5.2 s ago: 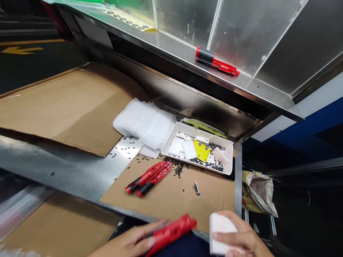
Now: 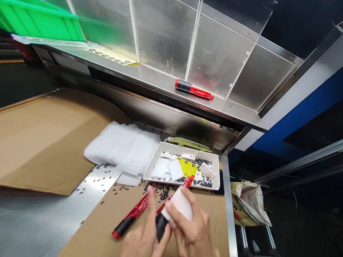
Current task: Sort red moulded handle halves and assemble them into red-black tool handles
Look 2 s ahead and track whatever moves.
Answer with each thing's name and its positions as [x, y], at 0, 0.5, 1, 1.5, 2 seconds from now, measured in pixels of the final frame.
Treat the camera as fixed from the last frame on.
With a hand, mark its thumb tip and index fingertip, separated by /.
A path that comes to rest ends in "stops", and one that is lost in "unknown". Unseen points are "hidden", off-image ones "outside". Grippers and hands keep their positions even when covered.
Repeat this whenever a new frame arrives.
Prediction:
red and black tool handle: [171, 208] [174, 207] [170, 205] [162, 197] [168, 201]
white sponge block: [180, 206] [189, 180] [208, 180] [175, 194] [174, 204]
left hand: [166, 215]/[151, 187] [169, 212]/[151, 185] [162, 216]/[152, 185] [159, 211]/[158, 195] [159, 212]/[165, 199]
right hand: [179, 211]/[168, 196] [190, 190]/[182, 178] [211, 185]/[207, 170] [170, 209]/[159, 194] [170, 212]/[160, 198]

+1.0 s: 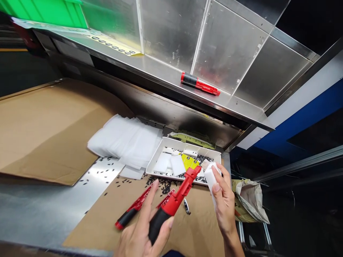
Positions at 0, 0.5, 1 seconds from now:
red and black tool handle: [174, 202] [166, 194] [170, 197]
white sponge block: [212, 178] [179, 191] [178, 201]
left hand: [166, 212]/[156, 181] [163, 208]/[162, 191] [162, 207]/[168, 195]
right hand: [215, 183]/[211, 168] [174, 206]/[163, 190] [173, 208]/[163, 194]

